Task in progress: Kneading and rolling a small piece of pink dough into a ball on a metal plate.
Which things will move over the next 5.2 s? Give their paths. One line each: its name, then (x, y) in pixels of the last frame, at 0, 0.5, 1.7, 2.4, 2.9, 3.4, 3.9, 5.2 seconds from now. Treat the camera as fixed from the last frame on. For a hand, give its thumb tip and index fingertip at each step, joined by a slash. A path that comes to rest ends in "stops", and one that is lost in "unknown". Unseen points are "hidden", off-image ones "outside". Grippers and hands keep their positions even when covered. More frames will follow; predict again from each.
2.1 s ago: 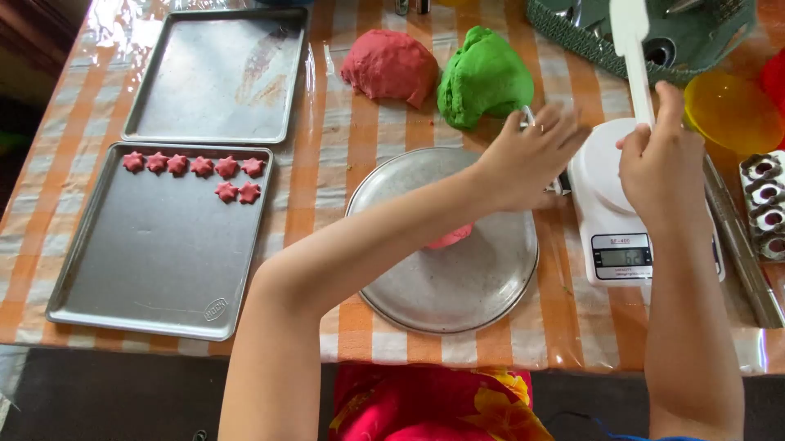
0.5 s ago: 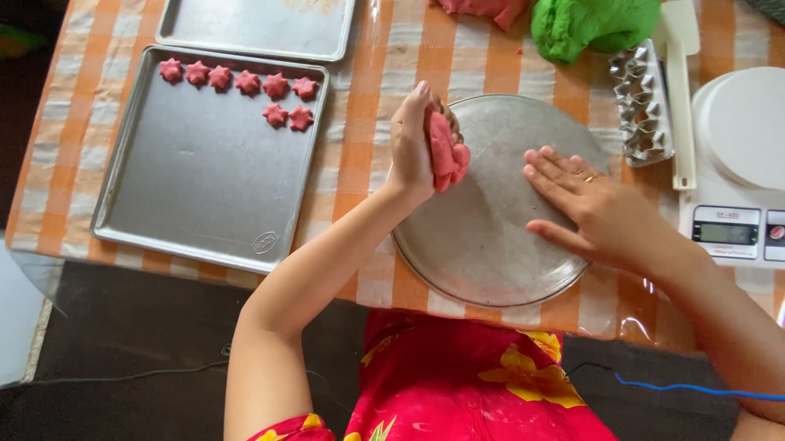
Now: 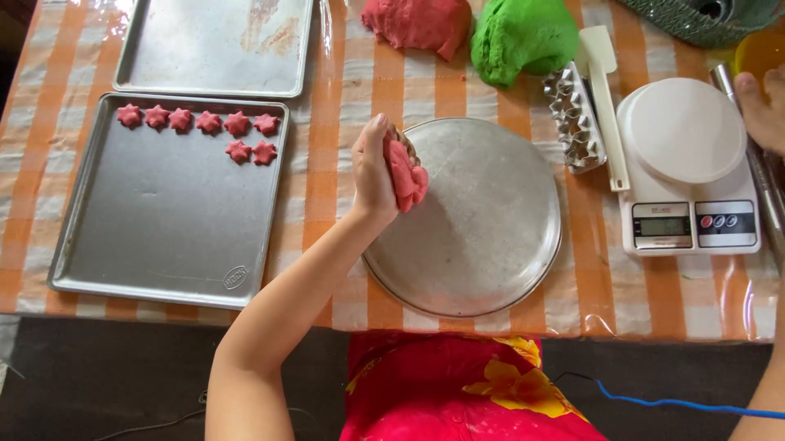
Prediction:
small piece of pink dough: (404, 173) (414, 171) (411, 165) (419, 169) (442, 185) (422, 167) (420, 162) (475, 175)
left hand: (383, 116)/(390, 156) (388, 117)/(403, 149) (387, 113)/(392, 149) (394, 115)/(405, 151) (446, 145)/(451, 173) (386, 116)/(410, 145) (398, 118)/(394, 98) (426, 125)/(465, 123)
right hand: (739, 71)/(742, 95) (762, 57)/(709, 48) (452, 354)/(445, 255) (443, 302)/(435, 205) (474, 246)/(484, 162) (473, 277)/(449, 192) (438, 250)/(423, 190) (462, 155)/(482, 170)

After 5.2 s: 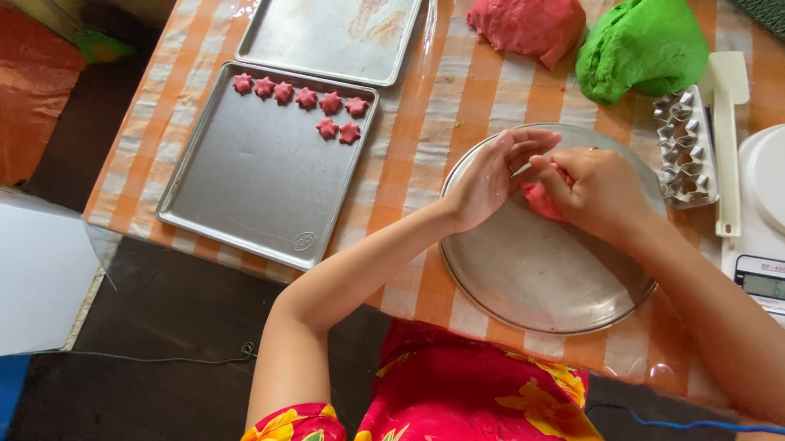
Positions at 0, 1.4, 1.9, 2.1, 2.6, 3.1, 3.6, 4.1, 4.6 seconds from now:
small piece of pink dough: (547, 192) (551, 219) (565, 199) (554, 204) (575, 202) (543, 219) (543, 219) (543, 219) (540, 209)
left hand: (507, 133)/(549, 137) (537, 199)/(547, 178) (554, 219)/(560, 173) (559, 232)/(553, 188) (549, 203)/(564, 179) (499, 152)/(524, 144) (479, 139)/(503, 132) (485, 143)/(508, 138) (492, 146)/(513, 139)
right hand: (537, 170)/(556, 189) (543, 209)/(574, 201) (574, 166)/(593, 194) (574, 176)/(584, 209) (577, 168)/(600, 209) (541, 193)/(567, 161) (522, 250)/(549, 144) (547, 223)/(525, 162) (546, 228)/(530, 206)

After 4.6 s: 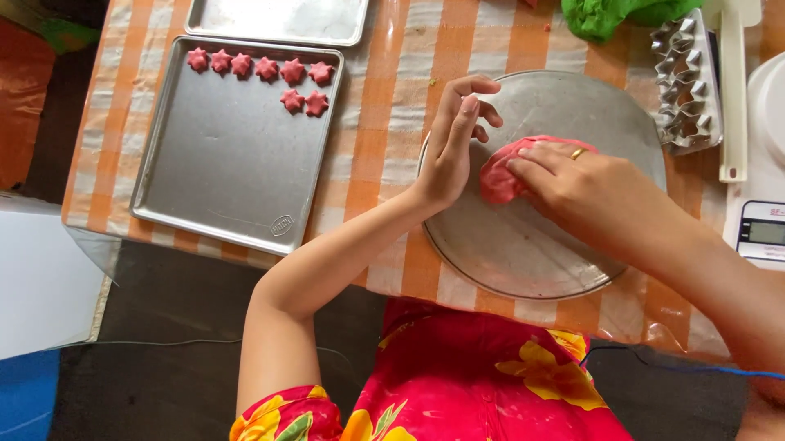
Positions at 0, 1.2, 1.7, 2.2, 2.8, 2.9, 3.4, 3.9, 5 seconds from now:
small piece of pink dough: (530, 169) (555, 177) (546, 190) (565, 183) (555, 182) (550, 178) (529, 146) (523, 171) (522, 154)
left hand: (469, 103)/(494, 93) (561, 194)/(548, 109) (530, 160)/(524, 167) (543, 181)/(547, 170) (513, 201)/(505, 219) (525, 192)/(525, 200) (478, 188)/(469, 72) (509, 210)/(500, 197) (516, 192)/(519, 154)
right hand: (538, 189)/(518, 167) (544, 149)/(545, 152) (557, 161)/(554, 166) (583, 220)/(575, 187) (544, 225)/(548, 191) (539, 211)/(544, 188) (551, 176)/(545, 156) (520, 227)/(515, 198) (523, 192)/(538, 161)

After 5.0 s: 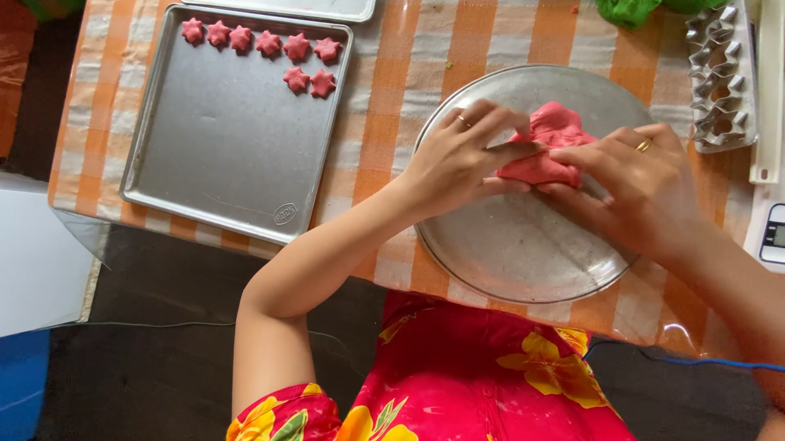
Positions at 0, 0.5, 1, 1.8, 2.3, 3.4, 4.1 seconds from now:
small piece of pink dough: (543, 147) (552, 137) (559, 115) (557, 148) (561, 205) (536, 171) (538, 177)
left hand: (534, 187)/(540, 147) (536, 176)/(542, 126) (537, 160)/(520, 67) (541, 192)/(546, 131) (544, 221)/(566, 162) (545, 211)/(535, 190) (533, 196)/(529, 190)
right hand: (541, 187)/(560, 156) (583, 132)/(589, 131) (547, 146)/(569, 81) (538, 187)/(559, 126) (591, 164)/(572, 171) (547, 211)/(552, 188) (523, 227)/(535, 196)

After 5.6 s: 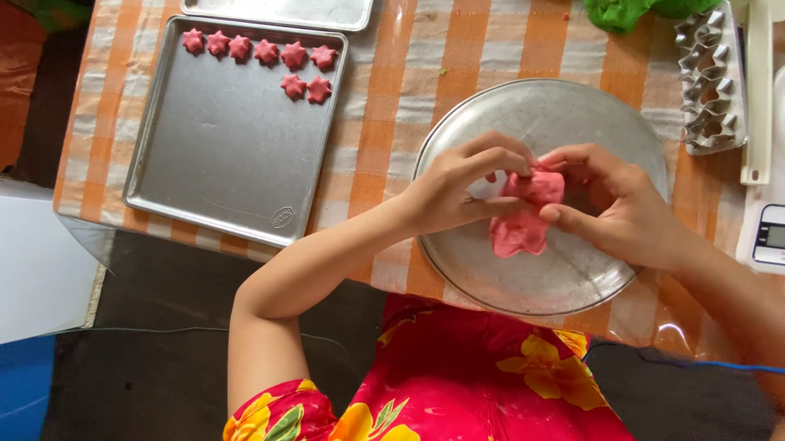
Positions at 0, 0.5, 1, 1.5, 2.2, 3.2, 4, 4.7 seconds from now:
small piece of pink dough: (526, 208) (531, 205) (523, 197) (525, 198) (527, 204) (535, 159) (533, 180) (533, 193)
left hand: (526, 207)/(526, 175) (526, 210)/(534, 187) (500, 180)/(507, 208) (526, 206)/(531, 170) (533, 245)/(529, 182) (534, 208)/(520, 157) (544, 200)/(552, 175) (523, 195)/(531, 161)
right hand: (545, 215)/(539, 152) (549, 216)/(549, 192) (542, 202)/(543, 185) (553, 219)/(542, 190) (532, 245)/(536, 176) (560, 178)/(565, 161) (532, 222)/(554, 165) (551, 216)/(566, 173)

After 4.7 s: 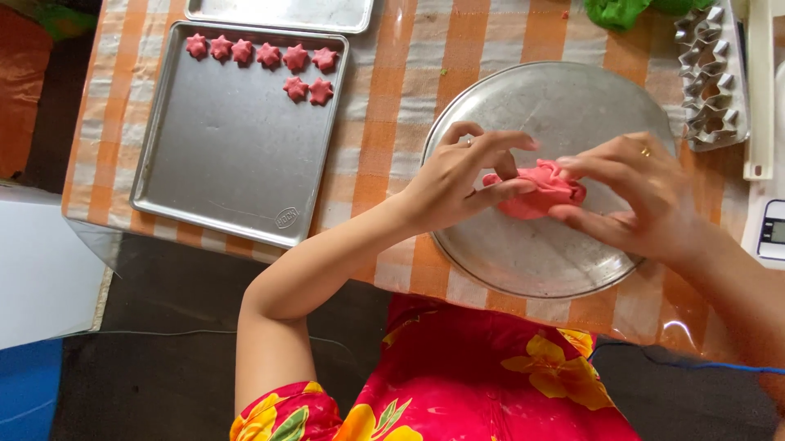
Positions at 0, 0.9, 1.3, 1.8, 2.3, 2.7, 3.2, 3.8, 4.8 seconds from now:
small piece of pink dough: (536, 190) (542, 181) (546, 162) (549, 175) (538, 174) (549, 167) (550, 146) (567, 156) (546, 195)
left hand: (526, 191)/(533, 158) (516, 174)/(503, 178) (522, 179)/(522, 160) (525, 186)/(525, 184) (518, 169)/(518, 154) (528, 180)/(534, 169) (522, 181)/(521, 108) (527, 214)/(520, 105) (521, 236)/(507, 87)
right hand: (554, 213)/(569, 169) (588, 167)/(573, 171) (587, 169)/(583, 147) (579, 196)/(584, 171) (529, 208)/(547, 167) (543, 198)/(544, 173) (557, 172)/(566, 120) (551, 175)/(558, 118) (550, 240)/(533, 207)

